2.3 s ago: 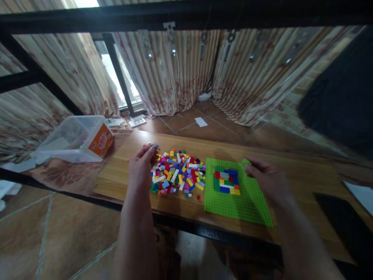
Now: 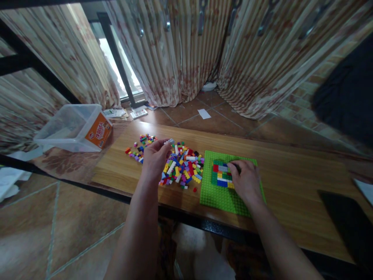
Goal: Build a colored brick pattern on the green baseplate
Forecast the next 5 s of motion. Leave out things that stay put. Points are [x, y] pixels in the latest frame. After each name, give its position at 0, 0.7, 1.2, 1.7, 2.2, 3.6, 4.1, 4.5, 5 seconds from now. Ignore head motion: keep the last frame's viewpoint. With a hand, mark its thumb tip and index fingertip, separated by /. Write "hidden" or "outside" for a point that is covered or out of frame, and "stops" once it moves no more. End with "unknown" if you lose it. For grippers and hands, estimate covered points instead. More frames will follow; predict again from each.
gray brick: [170, 142] [214, 160] [181, 144] [178, 145] [179, 146] [185, 147] [186, 147] stops
long light blue brick: hidden hidden hidden hidden [197, 177] [243, 174] [238, 175] stops
left hand: [175, 142]/[173, 142] [219, 165]/[218, 159] [183, 143]/[182, 144] [182, 144]/[181, 146] [182, 145]/[181, 146] [189, 147]/[187, 148] [190, 147]/[188, 148] stops
right hand: [229, 164]/[229, 165] [259, 157]/[246, 155] [221, 166]/[217, 166] [198, 181]/[195, 179] [199, 181]/[195, 174] [243, 175]/[242, 169] [239, 177]/[234, 172] stops

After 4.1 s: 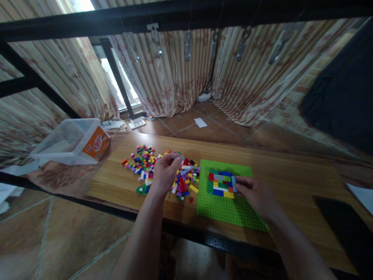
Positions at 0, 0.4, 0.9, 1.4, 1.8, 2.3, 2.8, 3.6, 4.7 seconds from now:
right hand: [235, 185]/[231, 180] [234, 184]/[231, 180] [234, 184]/[231, 180] [236, 182]/[233, 179] [239, 187]/[233, 179] [237, 185]/[236, 187] [229, 182]/[232, 181] [231, 180]/[233, 180] [223, 177]/[219, 176]

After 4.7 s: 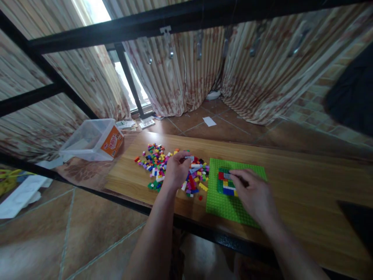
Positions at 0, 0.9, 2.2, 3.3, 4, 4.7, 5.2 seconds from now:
left hand: [192, 160]/[193, 156] [183, 167]/[188, 167] [184, 168]/[188, 170] stops
right hand: [233, 176]/[229, 175] [197, 173]/[196, 174] [233, 170]/[225, 163] [231, 169]/[228, 164] [230, 169]/[227, 167] [198, 180]/[196, 180] [196, 178]/[196, 176]

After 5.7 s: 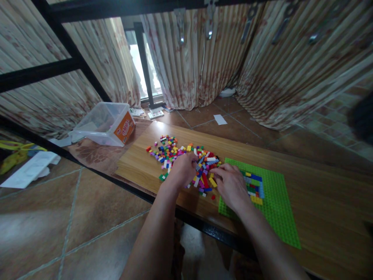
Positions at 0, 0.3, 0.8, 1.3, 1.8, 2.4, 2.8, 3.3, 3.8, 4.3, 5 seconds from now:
small yellow brick: hidden hidden hidden [243, 164] [255, 173] hidden hidden hidden hidden hidden hidden
left hand: [194, 164]/[200, 162] [197, 166]/[203, 164] [196, 164]/[201, 161] [198, 160]/[202, 160] [228, 171]/[233, 174] [231, 173]/[234, 177] [229, 172]/[232, 178] [229, 172]/[231, 178] [223, 168]/[228, 171] [212, 157]/[218, 158] [195, 159]/[202, 157]
right hand: [215, 174]/[209, 173] [213, 176]/[210, 174] [212, 176]/[211, 176] [241, 165]/[240, 162] [255, 175]/[249, 169] [247, 175]/[243, 168] [249, 175]/[246, 168] [248, 175]/[246, 168] [250, 169]/[247, 167] [247, 172]/[245, 174] [218, 173]/[213, 172]

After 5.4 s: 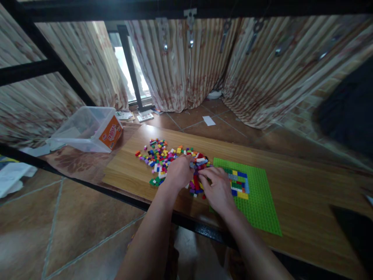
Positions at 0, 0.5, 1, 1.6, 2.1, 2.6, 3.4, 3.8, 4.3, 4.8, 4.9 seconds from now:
gray brick: [192, 166] [202, 161] [239, 180] [247, 187] [244, 186] [245, 183] [244, 186] stops
left hand: [191, 170]/[195, 164] [202, 164]/[206, 163] [239, 184]/[240, 182] [246, 187]/[250, 187] [241, 188]/[242, 181] [243, 189]/[246, 183] [241, 189]/[241, 167] [242, 190]/[242, 169] [191, 157]/[195, 157] [197, 163]/[201, 160] [199, 163]/[202, 161]
right hand: [201, 176]/[196, 175] [227, 174]/[220, 171] [276, 170]/[271, 168] [269, 172]/[265, 171] [270, 173]/[264, 171] [267, 173]/[262, 172] [243, 179]/[245, 187] [244, 179]/[245, 189] [262, 171]/[255, 179] [251, 174]/[248, 181] [250, 174]/[247, 181]

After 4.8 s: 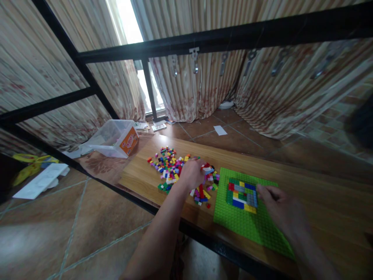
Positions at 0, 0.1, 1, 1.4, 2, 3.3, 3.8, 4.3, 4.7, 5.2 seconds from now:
small red brick: hidden hidden hidden hidden hidden [251, 185] [247, 186] [246, 191] [243, 192] hidden
left hand: [203, 171]/[207, 169] [204, 171]/[208, 170] [194, 175]/[200, 171] [205, 167]/[210, 164] [203, 170]/[207, 169] [249, 187]/[249, 184] [240, 180]/[239, 183] [204, 168]/[206, 173] [200, 168]/[205, 168] [207, 165]/[210, 164]
right hand: [258, 186]/[256, 194] [257, 186]/[256, 194] [253, 186]/[251, 193] [253, 186]/[251, 193] [260, 186]/[257, 193] [246, 189]/[244, 183] [247, 190]/[245, 186] [248, 193]/[246, 189] [246, 194]/[245, 191] [243, 187]/[250, 181]

